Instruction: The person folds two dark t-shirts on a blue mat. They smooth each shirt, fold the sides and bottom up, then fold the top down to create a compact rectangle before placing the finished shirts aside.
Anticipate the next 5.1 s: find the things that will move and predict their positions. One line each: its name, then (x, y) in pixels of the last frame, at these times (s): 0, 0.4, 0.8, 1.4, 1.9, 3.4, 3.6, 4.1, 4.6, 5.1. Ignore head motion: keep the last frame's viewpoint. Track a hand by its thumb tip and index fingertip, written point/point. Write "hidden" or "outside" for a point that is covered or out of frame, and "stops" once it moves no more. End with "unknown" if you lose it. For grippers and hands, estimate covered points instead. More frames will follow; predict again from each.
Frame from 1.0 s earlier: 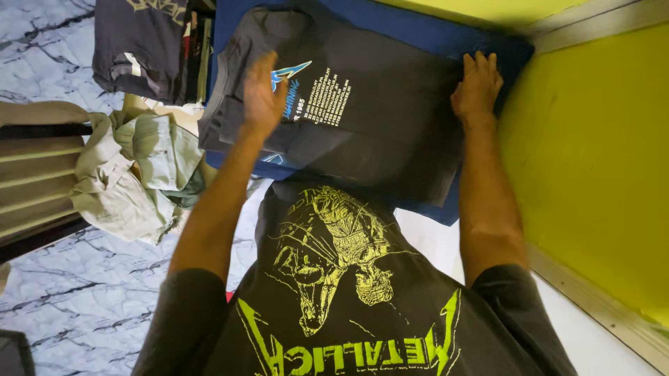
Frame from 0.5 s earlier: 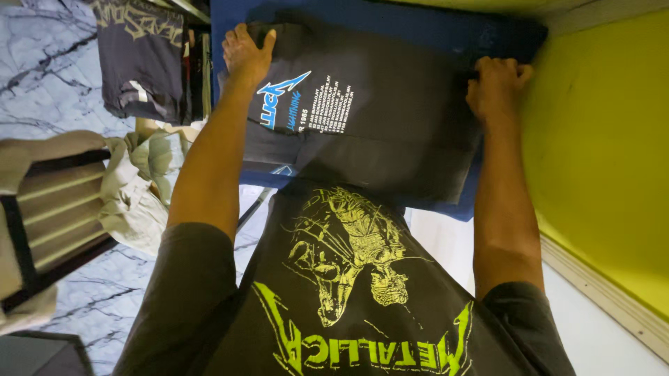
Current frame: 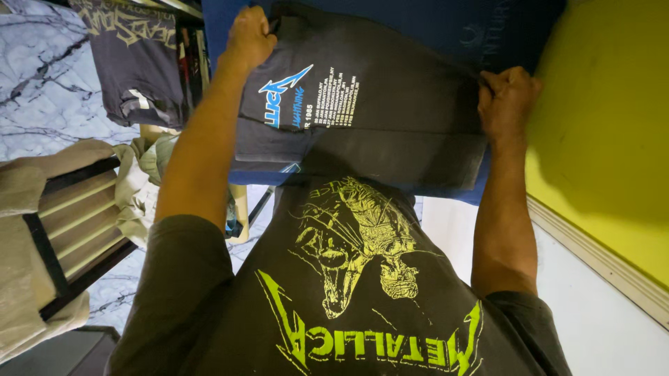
dark t-shirt with blue logo and white text: (355, 108) (355, 116) (362, 140) (384, 149) (393, 156) (368, 112) (362, 108) (374, 109) (372, 106) (369, 113)
left hand: (272, 38)/(261, 26) (259, 58)/(257, 46) (256, 113)/(258, 93) (274, 120)/(282, 102) (300, 143)/(285, 115) (251, 59)/(260, 45) (241, 46)/(248, 41) (268, 41)/(258, 50) (258, 33)/(250, 43) (275, 120)/(267, 108)
right hand: (484, 87)/(484, 77) (485, 113)/(481, 97) (489, 142)/(494, 132) (496, 152)/(495, 140) (511, 130)/(526, 122) (288, 132)/(310, 133) (294, 130)/(307, 137) (296, 138)/(303, 149) (290, 137)/(302, 142) (301, 133)/(306, 135)

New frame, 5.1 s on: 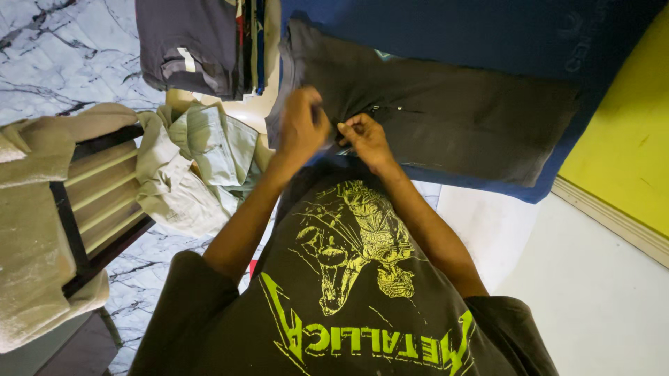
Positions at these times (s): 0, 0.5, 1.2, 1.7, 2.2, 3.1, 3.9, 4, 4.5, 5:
dark t-shirt with blue logo and white text: (420, 113) (423, 131) (421, 139) (419, 142) (421, 139) (421, 132) (464, 108) stops
left hand: (321, 111)/(316, 98) (319, 132)/(321, 122) (310, 144)/(311, 138) (312, 154)/(315, 153) (325, 141)/(309, 130) (330, 142)/(317, 122) (347, 103)/(315, 81) (350, 98)/(318, 78) (347, 95)/(317, 78) (347, 90)/(317, 74)
right hand: (341, 126)/(344, 127) (341, 149)/(358, 128) (341, 149)/(348, 144) (343, 145)/(359, 149) (352, 137)/(369, 141) (350, 142)/(361, 137) (354, 99)/(351, 54) (356, 96)/(354, 51) stops

